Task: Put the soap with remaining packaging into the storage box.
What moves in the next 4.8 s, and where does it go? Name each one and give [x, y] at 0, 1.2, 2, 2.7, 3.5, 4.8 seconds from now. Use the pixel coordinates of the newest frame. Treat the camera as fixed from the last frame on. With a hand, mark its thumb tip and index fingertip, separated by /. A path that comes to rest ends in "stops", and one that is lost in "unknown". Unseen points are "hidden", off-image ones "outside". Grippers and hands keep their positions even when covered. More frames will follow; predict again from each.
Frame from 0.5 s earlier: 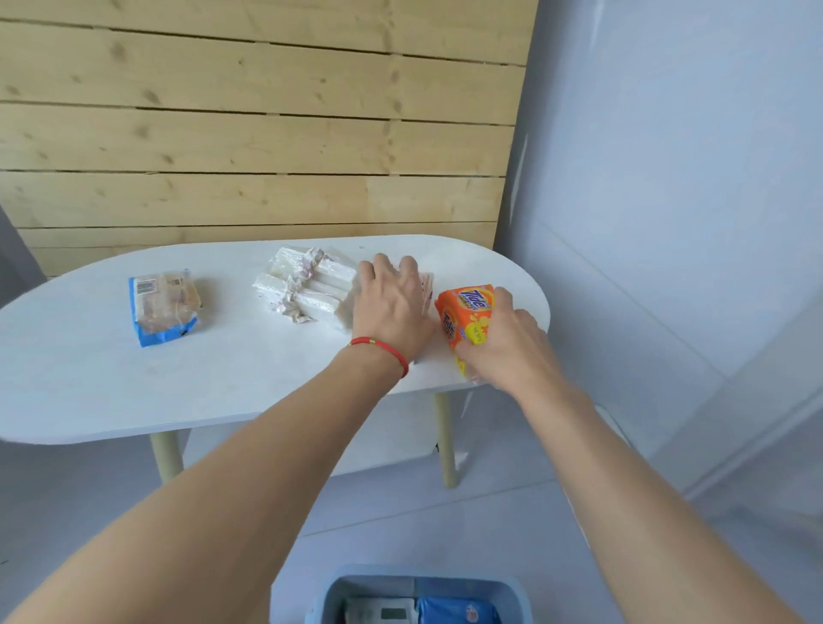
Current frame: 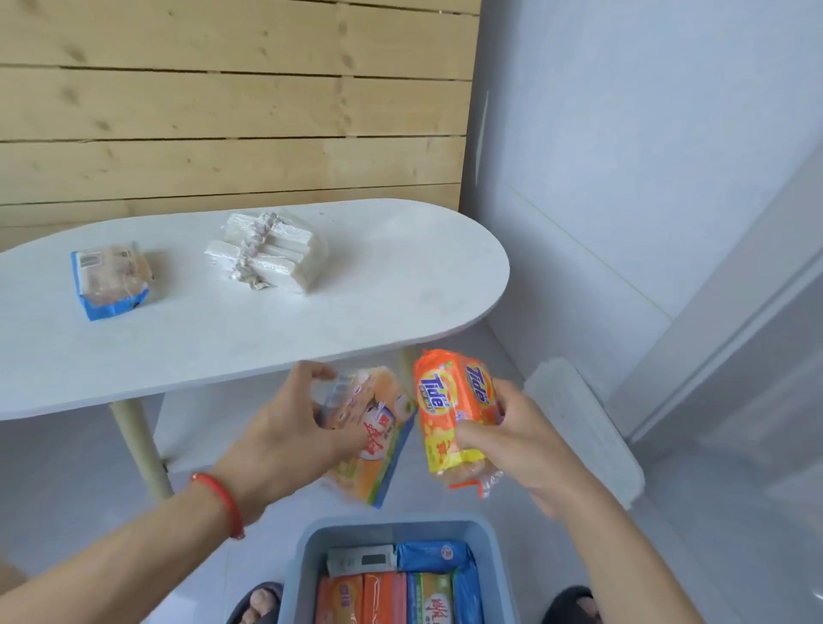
orange Tide soap pack: [455, 414] [385, 612] stops
yellow soap in clear wrapper with green and blue stripe: [369, 432] outside stops
tan soap in clear and blue wrapper: [112, 280] [112, 280] [106, 274] [312, 472] [359, 552] [366, 548]
tied bundle of white soap bars: [267, 251] [267, 251] [267, 251] [267, 251] [267, 251] [290, 268]
left hand: [364, 440]/[342, 382] [317, 598]/[291, 537] [162, 308]/[141, 285] [304, 472]/[284, 457] [319, 599]/[342, 561] [260, 323]/[268, 315]
right hand: [455, 444]/[457, 398] outside/[386, 586] [204, 345]/[208, 327] [313, 489]/[313, 458] [395, 604]/[375, 554] [281, 299]/[325, 260]

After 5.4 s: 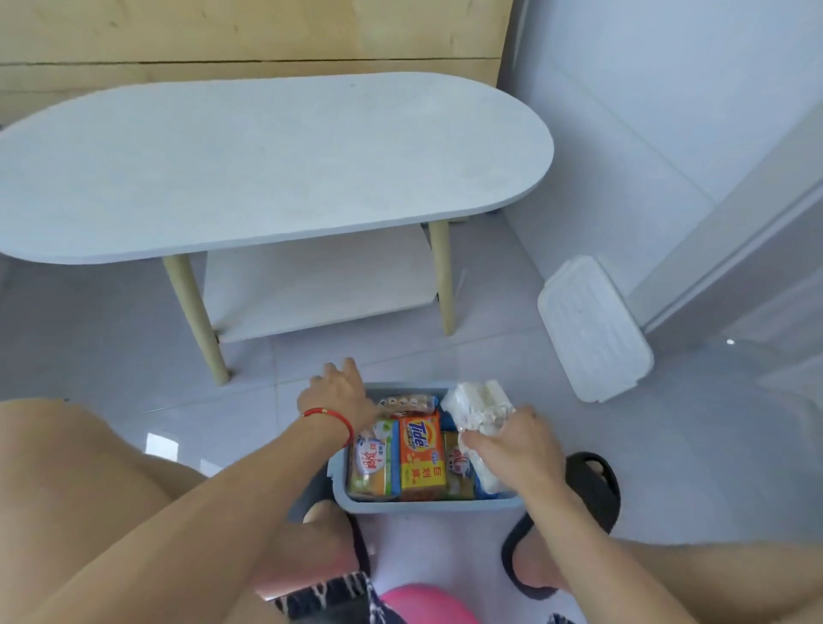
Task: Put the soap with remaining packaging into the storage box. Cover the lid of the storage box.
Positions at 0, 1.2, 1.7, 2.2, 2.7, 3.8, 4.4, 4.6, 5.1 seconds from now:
tied bundle of white soap bars: [481, 422] [502, 371] [502, 371] hidden hidden hidden hidden hidden hidden
white box lid with handle: [594, 328] [594, 324] [534, 315] [471, 358] [463, 377] [462, 379] [463, 380] [465, 381] [495, 345]
blue plastic storage box: [431, 450] [468, 378] [473, 375] [472, 395] [472, 395] [469, 392] [468, 393] [470, 393] [502, 351]
left hand: [366, 399]/[348, 377] [399, 366]/[391, 373] [400, 342]/[386, 339] [399, 358]/[382, 352] [399, 391]/[436, 351] [403, 386]/[361, 353] [397, 377]/[385, 384] [392, 375]/[386, 380] [436, 345]/[429, 356]
right hand: [462, 432]/[503, 426] [615, 362]/[661, 351] [607, 353]/[593, 339] [565, 394]/[548, 382] [544, 367]/[545, 358] [542, 375]/[556, 353] [552, 383]/[555, 360] [555, 387]/[560, 366] [577, 335]/[574, 318]

